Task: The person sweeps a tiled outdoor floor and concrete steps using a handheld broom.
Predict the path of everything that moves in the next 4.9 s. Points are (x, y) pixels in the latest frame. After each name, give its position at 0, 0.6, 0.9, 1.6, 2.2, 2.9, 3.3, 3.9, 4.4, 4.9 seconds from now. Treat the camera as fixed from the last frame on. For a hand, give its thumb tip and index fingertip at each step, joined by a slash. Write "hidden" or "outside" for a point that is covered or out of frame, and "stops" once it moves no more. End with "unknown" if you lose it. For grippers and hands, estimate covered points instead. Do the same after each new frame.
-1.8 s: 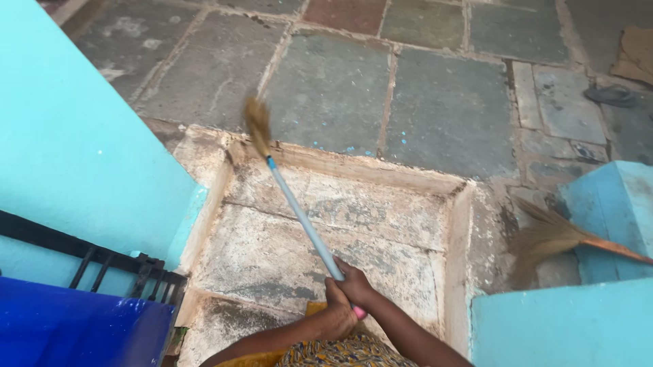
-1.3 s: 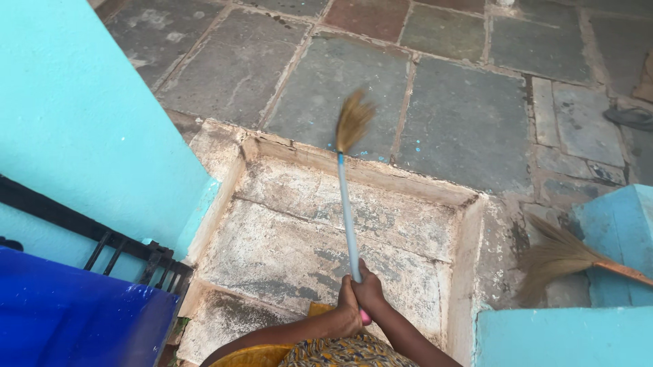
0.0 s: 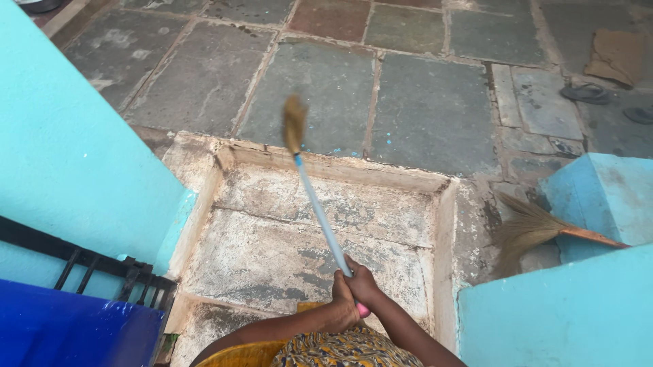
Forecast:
grass broom with grey handle and pink cap: (314, 200) (390, 203) (352, 193) (356, 201) (350, 180) (343, 195) (272, 194) (326, 194) (280, 190) (338, 196)
left hand: (340, 270)/(362, 279) (370, 269)/(386, 284) (365, 266)/(385, 272) (364, 279)/(383, 281) (378, 266)/(400, 274) (347, 269)/(365, 279) (324, 263)/(344, 270) (327, 268)/(346, 277) (311, 265)/(336, 275) (330, 270)/(347, 283)
right hand: (343, 274)/(347, 254) (375, 274)/(384, 255) (370, 271)/(376, 251) (367, 280)/(374, 259) (382, 273)/(384, 249) (351, 270)/(360, 249) (321, 269)/(322, 247) (330, 271)/(341, 252) (313, 272)/(317, 250) (331, 272)/(347, 257)

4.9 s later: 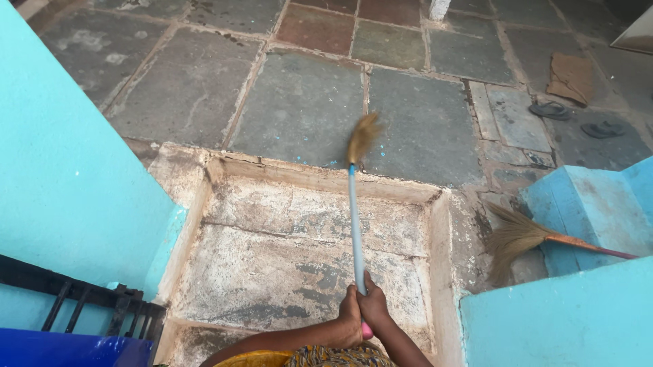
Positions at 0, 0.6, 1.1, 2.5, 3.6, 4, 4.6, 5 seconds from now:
grass broom with grey handle and pink cap: (354, 211) (303, 206) (340, 214) (367, 201) (365, 209) (359, 209) (356, 205) (350, 212)
left hand: (352, 287)/(368, 299) (335, 288)/(355, 294) (344, 297)/(356, 311) (362, 290)/(380, 294) (366, 310)/(381, 314) (361, 308)/(379, 314) (349, 289)/(362, 301) (345, 299)/(347, 303)
right hand: (355, 290)/(367, 272) (338, 296)/(341, 271) (344, 299)/(354, 276) (367, 283)/(366, 278) (364, 293)/(361, 297) (360, 294)/(358, 298) (351, 283)/(351, 272) (346, 271)/(345, 267)

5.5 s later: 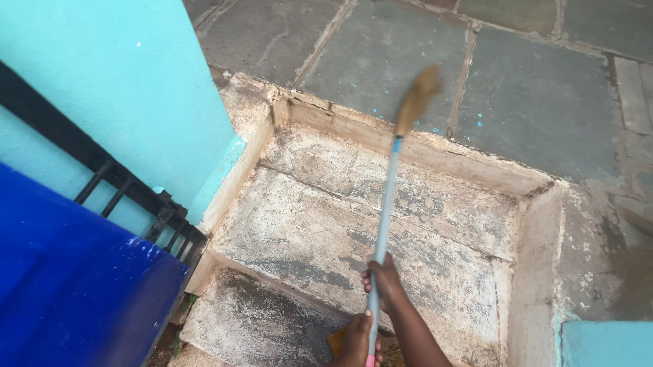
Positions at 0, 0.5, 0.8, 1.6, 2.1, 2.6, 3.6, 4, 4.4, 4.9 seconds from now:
grass broom with grey handle and pink cap: (388, 201) (433, 203) (493, 257) (398, 234) (352, 222) (319, 222) (417, 299) (358, 285) (437, 282) (388, 267)
left hand: (366, 311)/(374, 319) (414, 333)/(427, 348) (432, 338)/(445, 363) (389, 341)/(401, 358) (379, 355)/outside (343, 335)/(357, 350) outside outside outside outside
right hand: (368, 264)/(379, 251) (413, 297)/(433, 280) (450, 297)/(466, 295) (383, 288)/(400, 270) (358, 293)/(373, 268) (325, 282)/(337, 259) (400, 344)/(412, 331) (378, 351)/(382, 322) (429, 357)/(446, 329) (404, 357)/(415, 322)

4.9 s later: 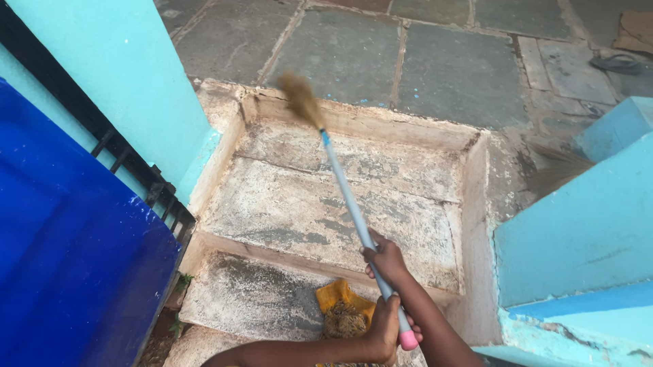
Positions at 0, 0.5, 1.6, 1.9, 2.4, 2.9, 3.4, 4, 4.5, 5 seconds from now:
grass broom with grey handle and pink cap: (345, 190) (412, 224) (351, 235) (337, 222) (322, 206) (308, 213) (307, 214) (333, 236) (332, 237) (348, 230)
left hand: (396, 296)/(403, 302) (388, 307)/(390, 323) (394, 322)/(401, 336) (382, 312)/(392, 322) (372, 302)/(374, 302) (374, 300)/(379, 303) (374, 295)/(381, 298) (387, 327)/(400, 338) (389, 343)/(397, 351) (389, 342)/(397, 346)
right hand: (363, 251)/(371, 230) (388, 267)/(401, 261) (357, 284)/(367, 260) (348, 273)/(355, 252) (338, 261)/(344, 238) (334, 264)/(335, 239) (330, 264)/(330, 240) (349, 286)/(353, 259) (348, 301)/(354, 274) (351, 288)/(360, 263)

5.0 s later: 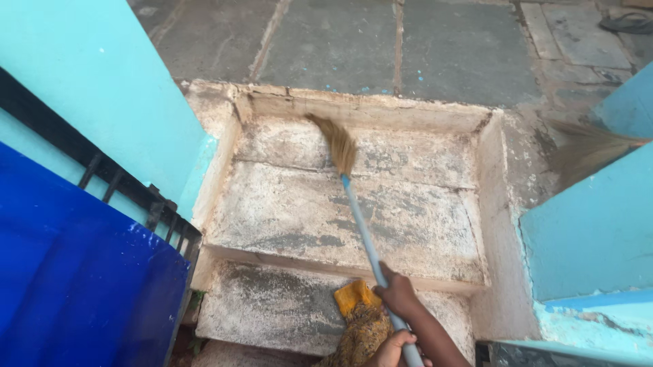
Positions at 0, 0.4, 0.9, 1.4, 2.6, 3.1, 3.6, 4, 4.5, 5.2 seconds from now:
grass broom with grey handle and pink cap: (362, 227) (331, 236) (369, 237) (373, 220) (455, 167) (495, 157) (426, 144) (433, 138) (366, 121) (319, 137)
left hand: (420, 340)/(429, 342) (422, 342)/(431, 340) (421, 338)/(424, 333) (437, 343)/(443, 333) (486, 256)/(482, 258) (504, 245)/(503, 249) (467, 233)/(464, 235) (435, 201)/(434, 205) (407, 203)/(409, 206) (367, 219)/(372, 222)
right hand: (374, 291)/(380, 262) (368, 307)/(367, 275) (381, 296)/(389, 269) (391, 287)/(398, 255) (449, 213)/(454, 192) (481, 202)/(488, 189) (433, 195)/(435, 175) (417, 173)/(421, 172) (378, 171)/(383, 151) (339, 188)/(344, 167)

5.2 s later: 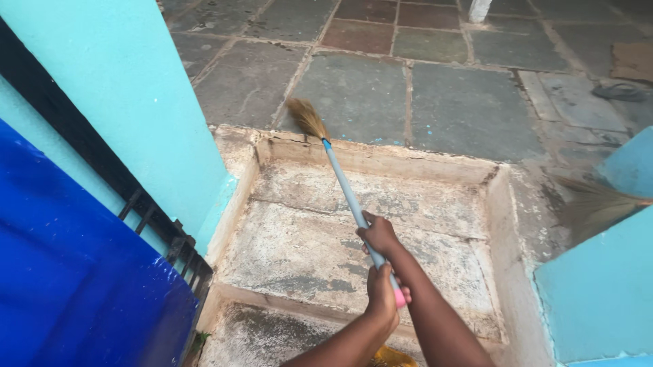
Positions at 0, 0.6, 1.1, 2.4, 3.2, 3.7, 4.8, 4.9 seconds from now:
grass broom with grey handle and pink cap: (344, 183) (339, 204) (410, 207) (451, 227) (452, 254) (489, 304) (412, 303) (403, 302)
left hand: (389, 264)/(393, 267) (381, 288)/(389, 293) (404, 292)/(412, 300) (498, 348)/(496, 354) (464, 364)/outside outside outside outside
right hand: (360, 233)/(365, 214) (352, 253)/(358, 232) (398, 255)/(411, 239) (460, 300)/(468, 270) (442, 318)/(455, 293) outside/(515, 365) outside/(429, 339) outside/(421, 337)

